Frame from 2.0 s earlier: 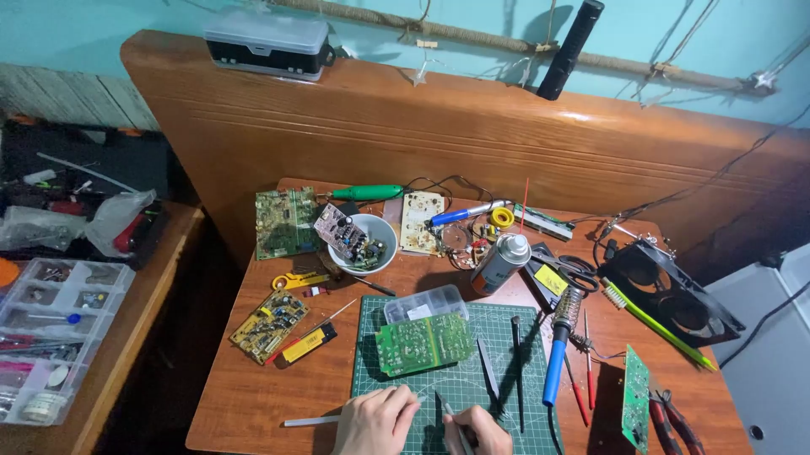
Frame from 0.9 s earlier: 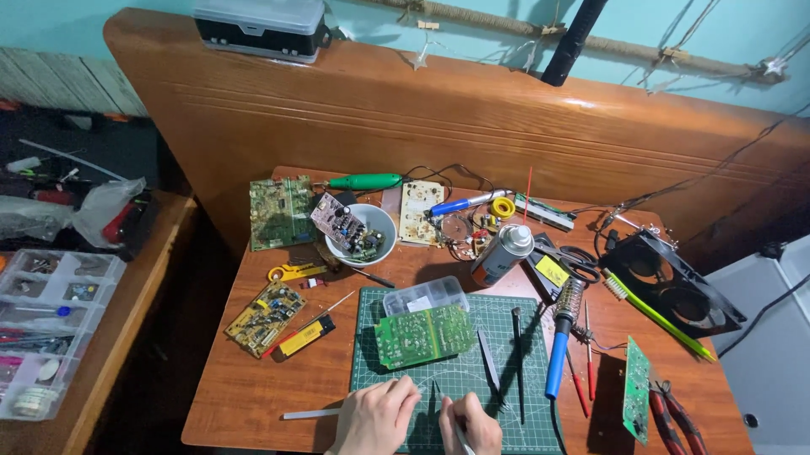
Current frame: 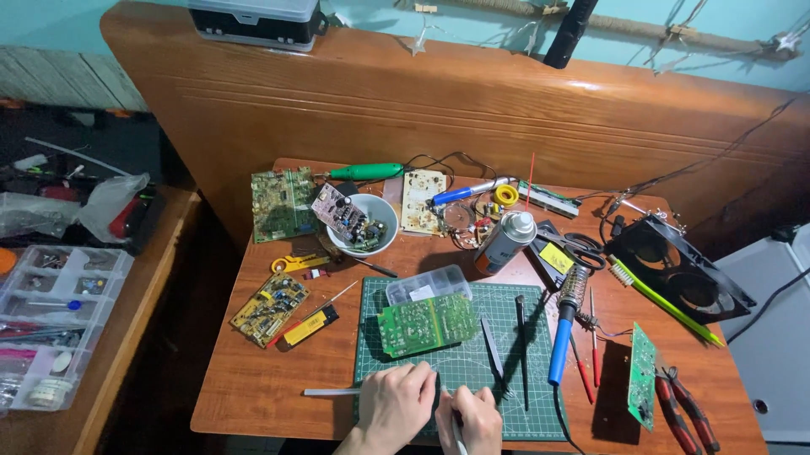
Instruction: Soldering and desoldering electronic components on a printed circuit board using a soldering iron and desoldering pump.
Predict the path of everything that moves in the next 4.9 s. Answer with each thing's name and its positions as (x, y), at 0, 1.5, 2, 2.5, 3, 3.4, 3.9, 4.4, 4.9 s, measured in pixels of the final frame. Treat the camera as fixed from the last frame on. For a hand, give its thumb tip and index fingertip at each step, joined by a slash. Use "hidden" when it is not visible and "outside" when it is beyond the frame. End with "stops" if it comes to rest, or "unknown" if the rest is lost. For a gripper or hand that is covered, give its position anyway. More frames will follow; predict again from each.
translucent white glue stick: (346, 392) (329, 395) (328, 395) (330, 409) stops
silver craft knife: (456, 431) (468, 421) (470, 417) (457, 418) (440, 415) stops
left hand: (432, 373)/(420, 389) (419, 375)/(411, 381) (419, 376)/(413, 376) (419, 378)/(408, 382) (420, 380)/(408, 386) (419, 379)/(408, 386) (417, 381)/(408, 391) (414, 382)/(409, 389) (422, 380)/(410, 385)
right hand: (445, 394)/(461, 424) (454, 392)/(463, 414) (455, 388)/(457, 409) (442, 397)/(447, 410) (429, 397)/(443, 422) (432, 399)/(445, 423) (430, 398)/(445, 419) (426, 391)/(443, 410) (430, 399)/(441, 424)

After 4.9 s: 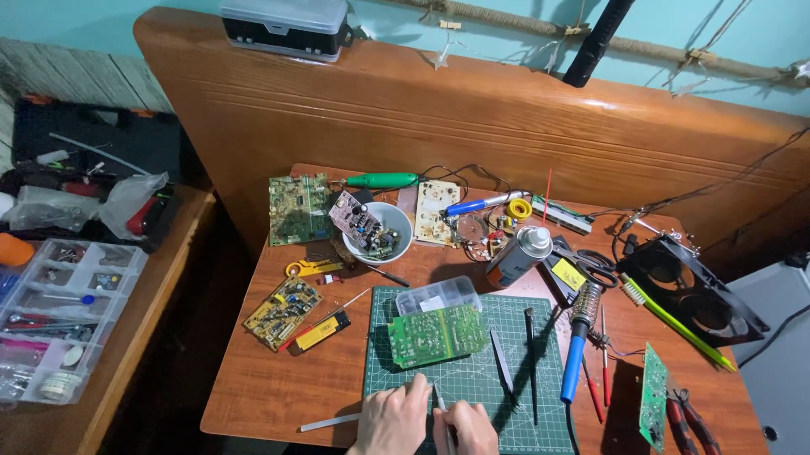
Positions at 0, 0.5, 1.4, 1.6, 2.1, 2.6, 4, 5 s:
silver craft knife: (448, 427) (473, 424) (476, 425) (475, 424) (476, 424) (476, 426) (477, 430) (468, 430)
right hand: (440, 410)/(450, 437) (456, 404)/(465, 424) (456, 400)/(473, 426) (457, 400)/(473, 425) (458, 400)/(475, 423) (460, 400)/(473, 423) (462, 406)/(477, 429) (452, 410)/(463, 427)

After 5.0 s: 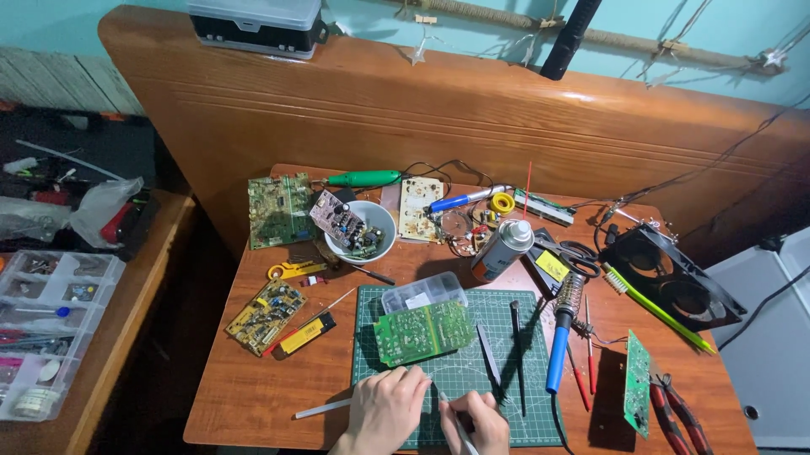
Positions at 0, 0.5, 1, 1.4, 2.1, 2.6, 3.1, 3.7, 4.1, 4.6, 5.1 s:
translucent white glue stick: (337, 404) (332, 402) (329, 403) (327, 404) (327, 405) (323, 409) (316, 421) (322, 424) (322, 429) stops
silver craft knife: (457, 425) (462, 425) (467, 425) (492, 418) (492, 418) (461, 427) (450, 428) (448, 428) (439, 429) stops
left hand: (427, 381)/(416, 388) (422, 383)/(414, 391) (420, 381)/(414, 386) (419, 380)/(412, 387) (419, 381)/(412, 386) (414, 385)/(410, 386) (405, 379)/(400, 380) (412, 384)/(401, 390) (413, 390)/(400, 392) (414, 392)/(402, 400) (415, 393)/(405, 403)
right hand: (441, 406)/(452, 422) (447, 402)/(456, 426) (454, 398)/(458, 416) (479, 385)/(481, 379) (479, 388)/(476, 391) (450, 410)/(447, 414) (443, 414)/(438, 425) (438, 413)/(433, 418) (430, 414)/(431, 425) (430, 418)/(435, 430) (432, 417)/(440, 436)

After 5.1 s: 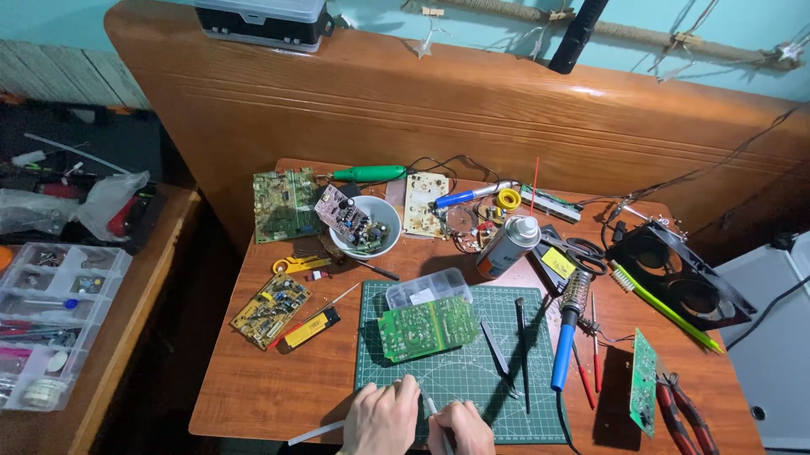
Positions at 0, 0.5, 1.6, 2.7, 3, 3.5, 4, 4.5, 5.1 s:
silver craft knife: (442, 430) (439, 425) (449, 428) (465, 425) (468, 426) (470, 426) (458, 428) (446, 431) (446, 431)
right hand: (436, 413)/(444, 432) (433, 408)/(445, 428) (442, 413)/(453, 437) (456, 406)/(464, 431) (460, 404)/(465, 426) (462, 403)/(462, 418) (449, 410)/(452, 429) (437, 413)/(443, 433) (438, 416)/(447, 434)

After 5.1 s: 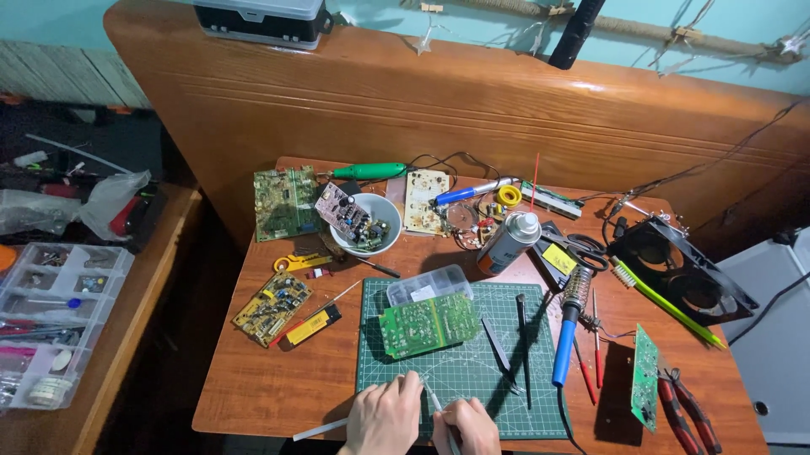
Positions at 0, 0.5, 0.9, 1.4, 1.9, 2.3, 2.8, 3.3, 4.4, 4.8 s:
translucent white glue stick: (335, 425) (336, 422) (336, 422) (332, 421) (322, 421) (320, 422) (322, 421) (322, 421) (354, 409) (362, 403)
silver craft knife: (447, 427) (445, 419) (440, 415) (445, 419) (456, 423) (452, 421) (469, 421) (476, 422) (461, 415) (464, 417)
left hand: (421, 386)/(412, 393) (417, 393)/(413, 399) (422, 385)/(412, 397) (418, 379)/(409, 388) (410, 383)/(400, 389) (410, 384)/(399, 391) (410, 384)/(400, 391) (410, 384)/(400, 391) (443, 381)/(431, 386) (443, 379)/(436, 390)
right hand: (439, 412)/(448, 430) (436, 404)/(452, 422) (433, 397)/(446, 419) (440, 407)/(450, 432) (450, 406)/(457, 434) (448, 404)/(452, 426) (461, 400)/(464, 424) (469, 400)/(471, 425) (459, 400)/(466, 429) (465, 404)/(479, 435)

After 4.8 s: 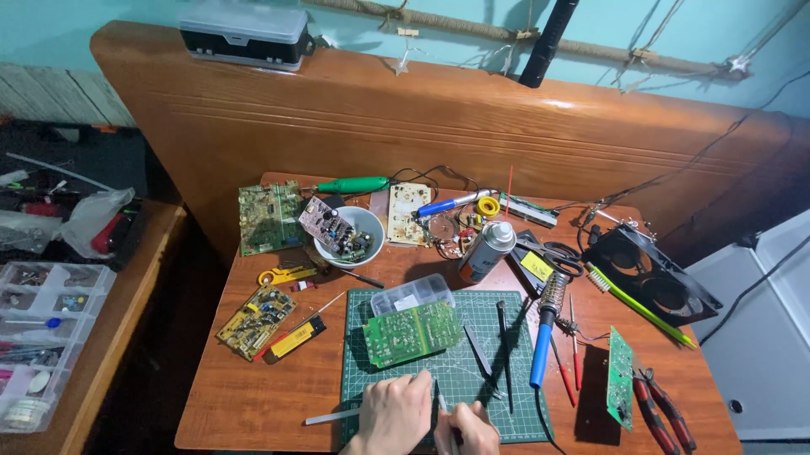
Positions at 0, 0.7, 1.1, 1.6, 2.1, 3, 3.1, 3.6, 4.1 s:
translucent white glue stick: (347, 413) (338, 405) (339, 406) (336, 409) (336, 409) (338, 407) (338, 407) (322, 390) (330, 399)
left hand: (427, 386)/(421, 398) (425, 382)/(415, 393) (426, 384)/(416, 394) (421, 380)/(412, 390) (422, 381)/(412, 391) (421, 389)/(413, 400) (421, 387)/(412, 401) (407, 383)/(401, 386) (413, 383)/(414, 378)

